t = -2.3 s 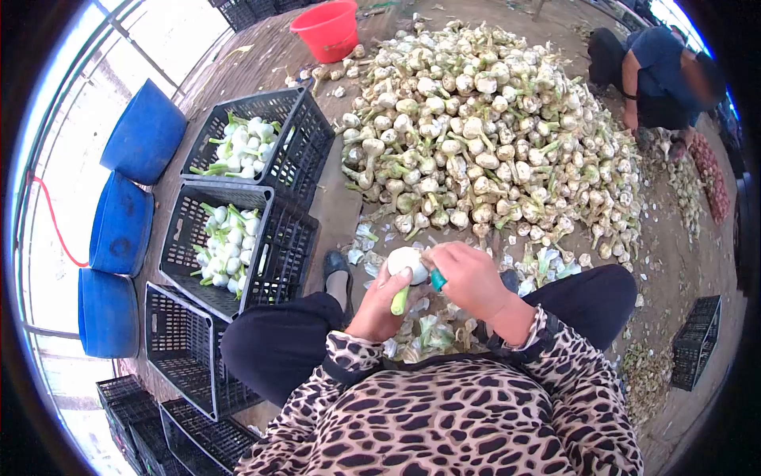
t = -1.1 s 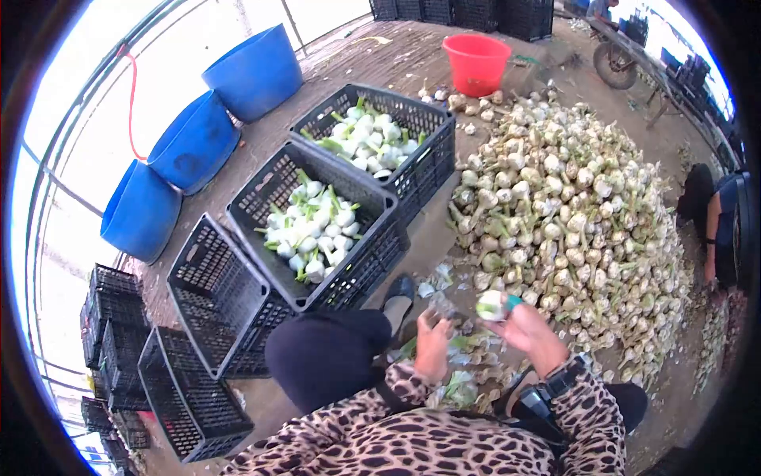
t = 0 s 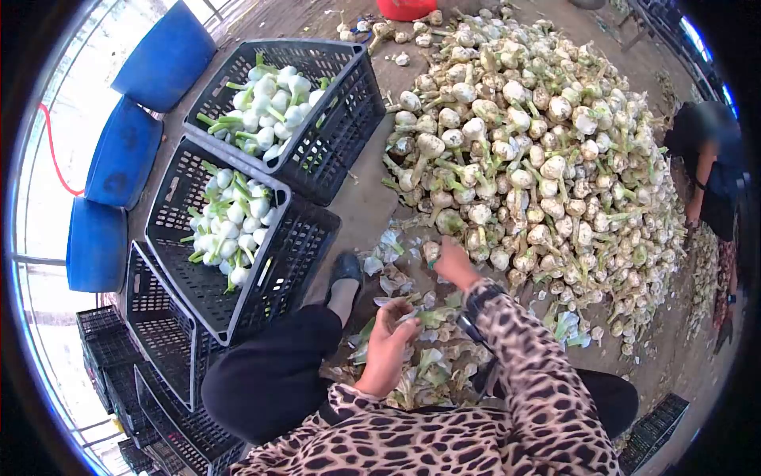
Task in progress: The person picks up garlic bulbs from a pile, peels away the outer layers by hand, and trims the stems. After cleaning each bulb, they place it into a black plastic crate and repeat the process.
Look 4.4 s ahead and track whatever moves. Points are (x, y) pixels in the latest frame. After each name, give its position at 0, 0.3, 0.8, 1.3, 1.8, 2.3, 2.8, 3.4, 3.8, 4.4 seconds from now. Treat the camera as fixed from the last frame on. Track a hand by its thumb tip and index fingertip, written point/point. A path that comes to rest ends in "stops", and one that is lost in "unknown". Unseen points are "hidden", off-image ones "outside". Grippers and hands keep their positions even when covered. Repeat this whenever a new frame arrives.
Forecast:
small knife with teal handle: (432, 261) (447, 356) (472, 371) (487, 383) (485, 376) (499, 392) (504, 403) (565, 346) (486, 404) (483, 394)
garlic bulb with stem: (432, 251) (426, 322) (452, 363) (458, 370) (463, 366) (462, 383) (462, 381) (464, 393) (443, 371) (455, 381)
left hand: (410, 321)/(403, 302) (416, 322)/(424, 303) (445, 380)/(440, 352) (460, 400)/(439, 340) (451, 386)/(443, 350) (449, 390)/(458, 355) (447, 368)/(473, 355) (447, 402)/(473, 364) (434, 374)/(454, 347) (454, 388)/(464, 362)
right hand: (439, 261)/(446, 241) (445, 343)/(435, 312) (462, 361)/(456, 358) (475, 373)/(476, 359) (475, 368)/(472, 358) (484, 385)/(490, 364) (492, 393)/(493, 380) (570, 331)/(568, 320) (482, 399)/(487, 376) (489, 388)/(494, 380)

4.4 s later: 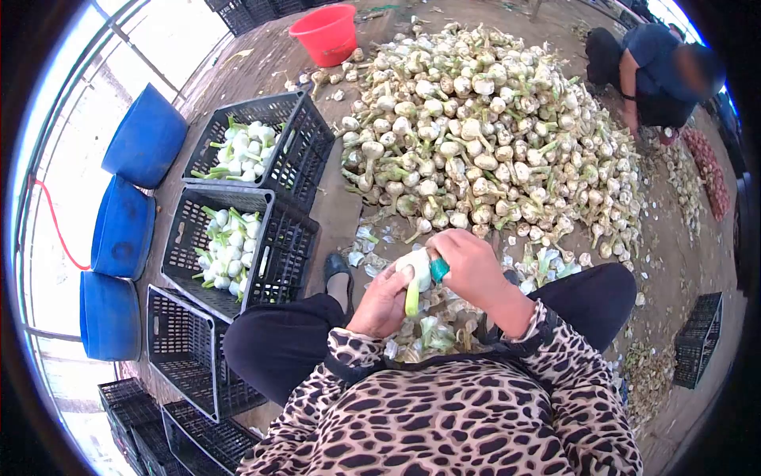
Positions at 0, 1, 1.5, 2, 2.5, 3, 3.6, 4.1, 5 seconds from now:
small knife with teal handle: (438, 269) (463, 251) (445, 284) (434, 277) (460, 247) (443, 255) (422, 306) (428, 295) (446, 262)
garlic bulb with stem: (414, 270) (428, 276) (402, 263) (401, 266) (422, 282) (414, 279) (225, 239) hidden hidden
garlic bulb with stem: hidden hidden hidden hidden hidden hidden hidden (457, 216) (421, 261)
left hand: (410, 268)/(419, 258) (437, 298)/(437, 263) (406, 270)/(406, 252) (410, 274)/(404, 257) (435, 303)/(423, 258) (411, 286)/(401, 246) (245, 255)/(268, 235) (376, 242)/(376, 234) (429, 285)/(406, 237)
right hand: (442, 264)/(437, 250) (450, 240)/(450, 239) (444, 281)/(428, 270) (436, 271)/(430, 264) (466, 244)/(462, 236) (431, 249)/(429, 247) (429, 309)/(419, 308) (460, 227)/(459, 211) (431, 253)/(429, 260)

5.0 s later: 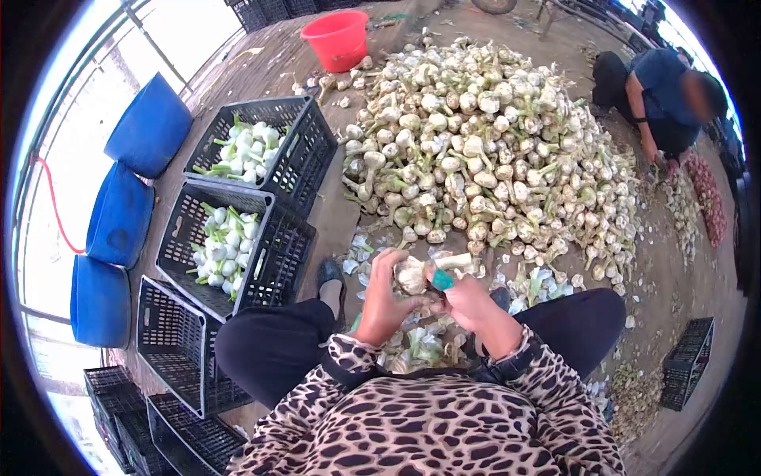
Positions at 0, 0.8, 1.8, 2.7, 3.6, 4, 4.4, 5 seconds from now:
small knife with teal handle: (440, 278) (448, 283) (449, 296) (480, 291) (458, 322) (439, 287) (445, 276) (457, 285)
garlic bulb with stem: (415, 276) (414, 279) (421, 288) (432, 274) (413, 271) (409, 276) (423, 297) (415, 287)
left hand: (421, 299)/(402, 251) (401, 272)/(409, 265) (430, 305)/(410, 269) (429, 274)/(436, 263) (400, 271)/(414, 258) (405, 274)/(411, 262) (424, 296)/(427, 283) (412, 305)/(404, 259)
right hand: (426, 269)/(423, 275) (433, 274)/(432, 264) (438, 284)/(438, 276) (461, 283)/(459, 256) (462, 297)/(454, 280) (439, 281)/(436, 271) (450, 266)/(451, 260) (444, 285)/(446, 271)

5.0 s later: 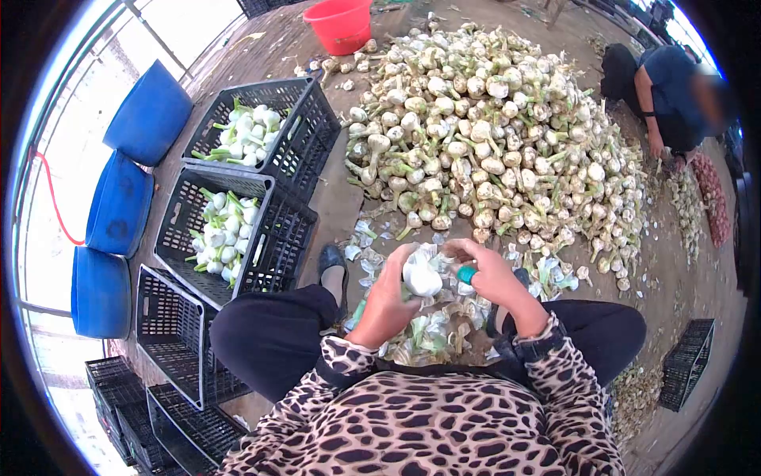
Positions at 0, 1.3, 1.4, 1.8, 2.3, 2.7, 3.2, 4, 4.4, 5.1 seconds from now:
small knife with teal handle: (465, 274) hidden hidden (465, 213) (448, 243) (448, 266) (450, 276) (453, 267) (459, 270) (519, 221)
garlic bulb with stem: (422, 276) (253, 110) (252, 95) hidden hidden hidden hidden hidden hidden hidden
garlic bulb with stem: hidden hidden hidden (468, 205) (406, 242) (422, 256) (410, 264) (419, 259) (422, 255) (437, 274)
left hand: (418, 295)/(410, 246) (240, 112)/(253, 105) (259, 115)/(263, 114) (377, 234)/(377, 225) (392, 245)/(408, 238) (436, 287)/(402, 235) (412, 280)/(391, 246) (430, 277)/(407, 237) (396, 241)/(428, 237) (420, 266)/(434, 252)
right hand: (451, 274)/(454, 259) (466, 291)/(461, 284) (475, 258)/(473, 249) (469, 211)/(473, 215) (430, 235)/(424, 228) (437, 249)/(431, 253) (435, 264)/(434, 254) (440, 253)/(441, 247) (450, 256)/(446, 240) (511, 209)/(508, 208)

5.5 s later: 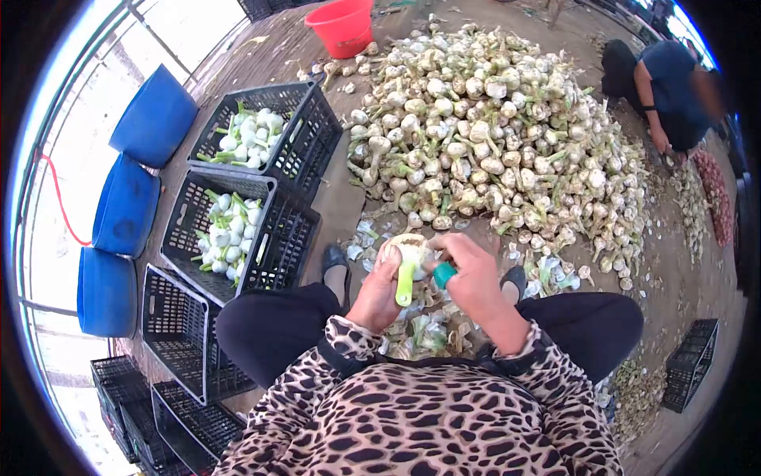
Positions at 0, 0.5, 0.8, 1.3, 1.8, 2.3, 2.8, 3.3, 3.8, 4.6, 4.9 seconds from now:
small knife with teal handle: (442, 274) (442, 265) (472, 244) (436, 284) (469, 265) (451, 266) (334, 220) (476, 209) (469, 232) (434, 258) (438, 265)
garlic bulb with stem: (407, 259) (415, 274) (430, 296) (407, 271) (424, 280) (427, 272) (237, 124) hidden hidden hidden hidden
garlic bulb with stem: hidden hidden hidden hidden hidden hidden hidden (492, 192) (411, 238) (404, 254) (407, 251)
left hand: (390, 246)/(412, 241) (413, 269)/(416, 254) (432, 312)/(421, 264) (417, 284)/(400, 257) (428, 304)/(415, 248) (412, 276)/(388, 239) (357, 249)/(343, 235) (395, 248)/(384, 232) (399, 239)/(417, 225) (422, 282)/(394, 231) (418, 276)/(393, 228)
right hand: (435, 263)/(437, 243) (446, 256)/(444, 248) (481, 240)/(479, 233) (434, 277)/(432, 264) (485, 260)/(479, 252) (437, 260)/(430, 262) (321, 216)/(318, 214) (478, 205)/(481, 194) (447, 222)/(433, 225) (420, 241)/(414, 246) (421, 249)/(419, 245)

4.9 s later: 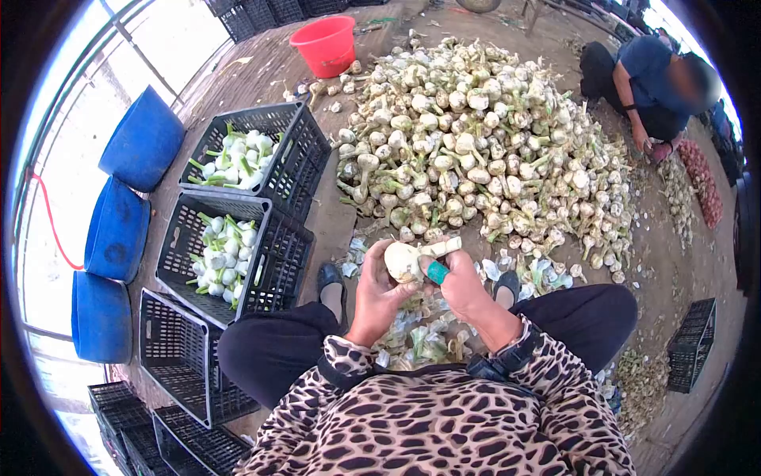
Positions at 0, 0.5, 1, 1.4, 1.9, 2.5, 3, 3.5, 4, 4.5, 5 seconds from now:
small knife with teal handle: (436, 273) (446, 273) (462, 272) (497, 230) (441, 277) (453, 260) (438, 282) (462, 263) (449, 276) (434, 263) (387, 258)
garlic bulb with stem: (405, 262) (415, 264) (417, 267) (418, 279) (403, 266) (415, 279) (403, 270) (409, 279) (410, 273) (423, 276) (264, 160)
left hand: (418, 285)/(391, 241) (392, 256)/(421, 255) (402, 261)/(419, 249) (412, 290)/(419, 252) (394, 263)/(409, 249) (401, 271)/(419, 262) (387, 261)/(406, 257) (394, 268)/(417, 265) (426, 290)/(401, 252) (370, 266)/(353, 250) (355, 261)/(347, 251)
right hand: (420, 259)/(416, 255) (431, 262)/(431, 250) (442, 267)/(442, 249) (481, 223)/(484, 215) (439, 269)/(430, 253) (459, 251)/(459, 246) (435, 271)/(431, 262) (466, 251)/(462, 241) (438, 266)/(436, 258) (421, 257)/(415, 266) (378, 258)/(378, 254)

